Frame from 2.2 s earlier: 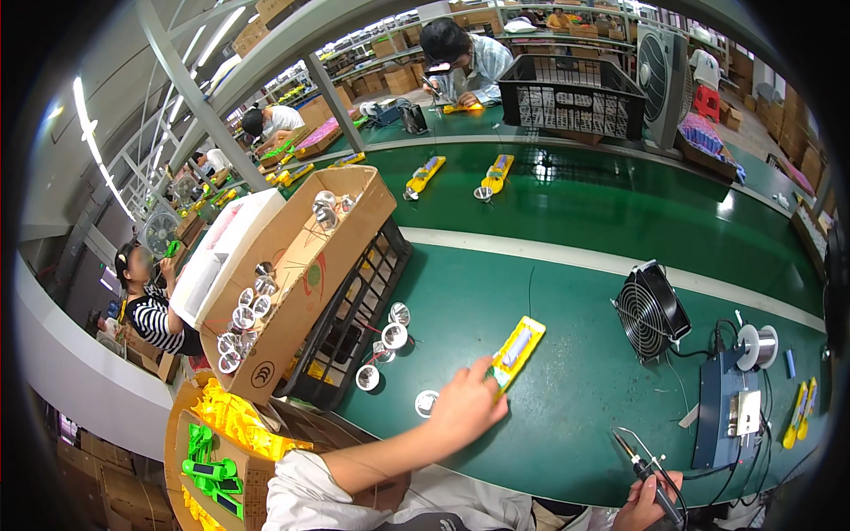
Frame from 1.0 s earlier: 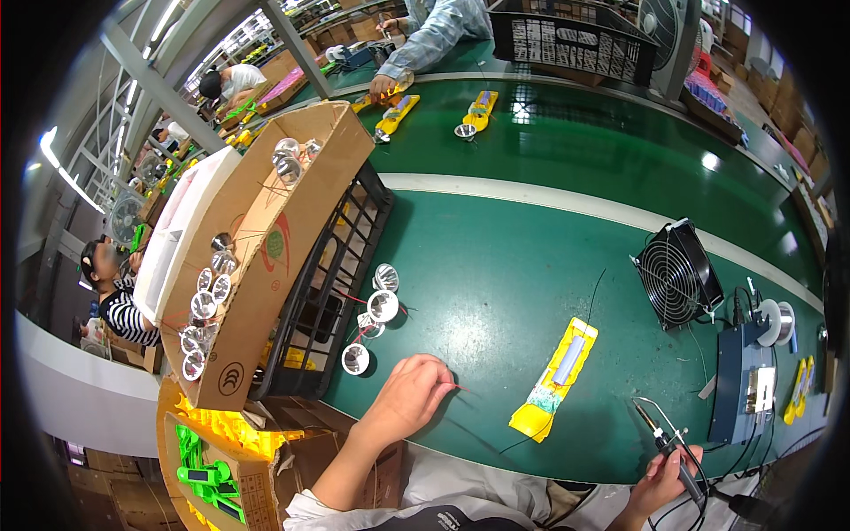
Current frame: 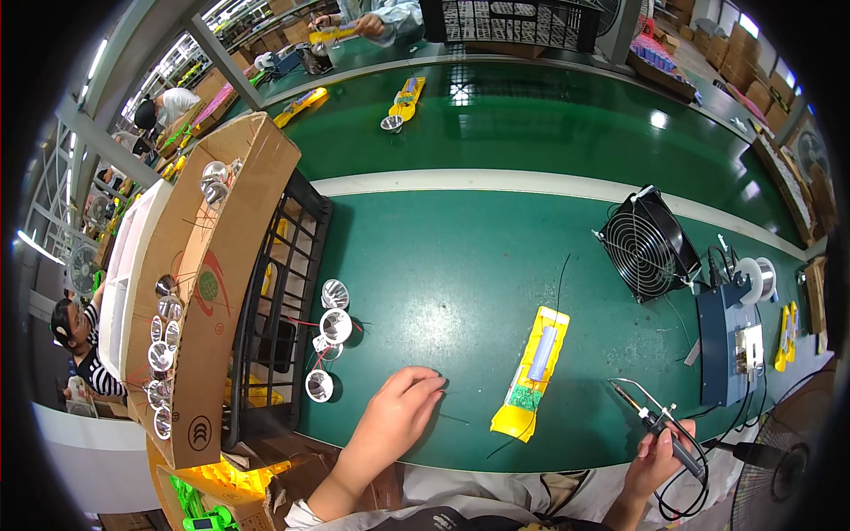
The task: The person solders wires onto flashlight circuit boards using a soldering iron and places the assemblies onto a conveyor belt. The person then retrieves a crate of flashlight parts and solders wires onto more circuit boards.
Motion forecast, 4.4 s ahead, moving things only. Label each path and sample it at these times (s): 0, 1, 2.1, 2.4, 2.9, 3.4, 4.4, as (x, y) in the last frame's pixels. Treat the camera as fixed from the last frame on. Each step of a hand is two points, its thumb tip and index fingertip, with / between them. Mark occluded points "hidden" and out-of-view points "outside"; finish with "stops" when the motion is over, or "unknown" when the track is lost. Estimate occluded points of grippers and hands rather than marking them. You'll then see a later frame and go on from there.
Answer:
soldering iron with solder feed tube: (660, 429) (657, 433) (619, 445) (604, 451) (600, 447) stops
left hand: (434, 395)/(437, 386) (416, 408)/(409, 404) (504, 432)/(497, 435) (515, 427)/(506, 426) stops
right hand: (669, 429)/(669, 427) (665, 434)/(665, 430) (631, 444)/(636, 440) (608, 453)/(618, 443) (606, 445)/(616, 441) stops

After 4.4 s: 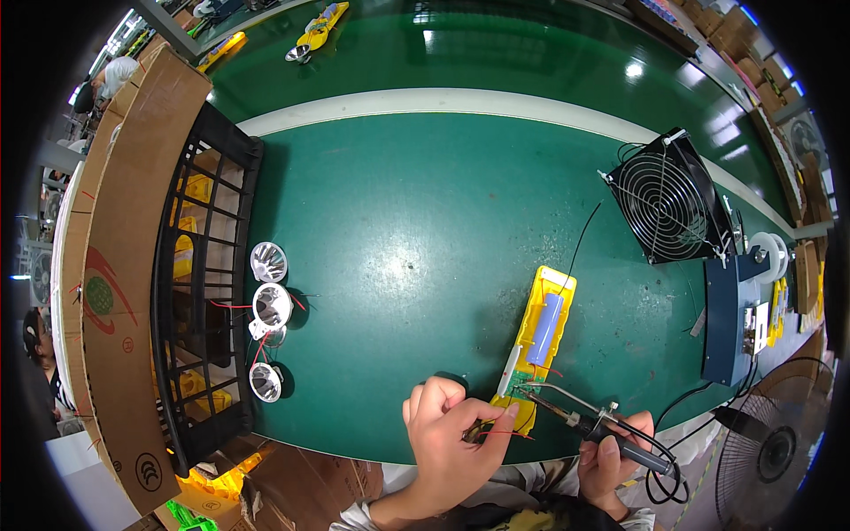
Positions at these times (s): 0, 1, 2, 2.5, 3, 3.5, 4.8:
soldering iron with solder feed tube: (602, 433) (614, 436) (617, 434) (612, 435) (613, 434) (625, 431) (617, 430)
left hand: (505, 411)/(494, 414) (503, 411)/(492, 411) (493, 414)/(493, 417) (504, 421)/(503, 425) (509, 419)/(505, 423) (493, 423)/(493, 421) (514, 407)/(512, 410)
right hand: (612, 435)/(619, 425) (630, 445)/(624, 431) (632, 441)/(637, 429) (626, 438)/(630, 428) (625, 436)/(631, 425) (644, 436)/(644, 423) (628, 430)/(632, 420)

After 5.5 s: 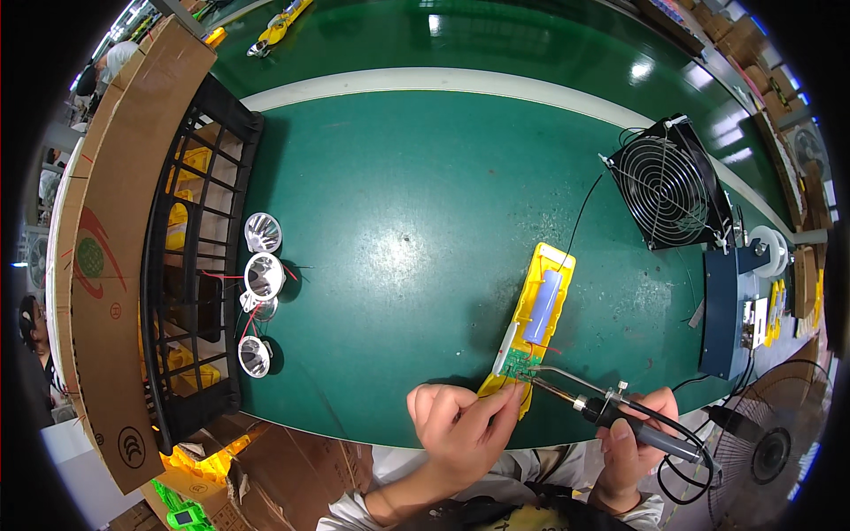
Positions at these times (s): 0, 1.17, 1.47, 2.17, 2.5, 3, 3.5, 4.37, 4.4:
left hand: (509, 391)/(507, 390) (501, 400)/(500, 399) (501, 400)/(499, 398) (501, 406)/(500, 402) (497, 410)/(496, 406) stops
right hand: (617, 421)/(632, 408) (620, 422)/(634, 411) (621, 425)/(635, 412) (619, 422)/(632, 411) (622, 420)/(635, 412) (622, 422)/(635, 412) (645, 418)/(648, 409) (620, 425)/(636, 412) (622, 424)/(637, 412)

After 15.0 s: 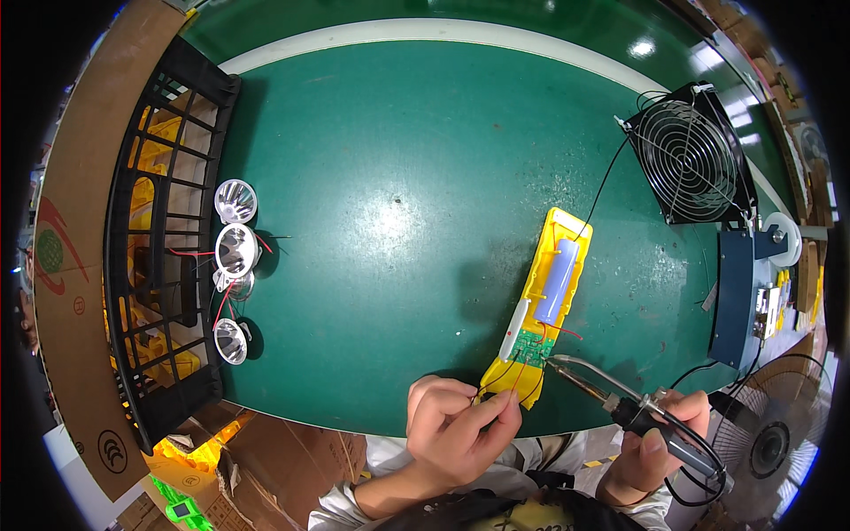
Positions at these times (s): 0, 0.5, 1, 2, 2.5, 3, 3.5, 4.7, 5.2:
yellow flashlight housing with battery and circuit board: (545, 305) (545, 305) (545, 305) (545, 305) (545, 305) (545, 305) (545, 305) (534, 284) outside
soldering iron with solder feed tube: (636, 417) (625, 415) (622, 410) (621, 409) (620, 411) (625, 411) (622, 411) (655, 394) (626, 327)
left hand: (503, 398)/(504, 399) (494, 394)/(496, 395) (494, 393)/(496, 396) (496, 392)/(498, 395) (497, 393)/(497, 396) (496, 393)/(496, 393) (496, 393)/(496, 393) (519, 366)/(472, 332) outside
right hand: (652, 433)/(666, 412) (640, 432)/(660, 407) (631, 426)/(649, 406) (632, 424)/(650, 406) (630, 426)/(651, 407) (635, 431)/(656, 407) (630, 426)/(653, 405) (668, 399)/(665, 386) (663, 352)/(658, 350)

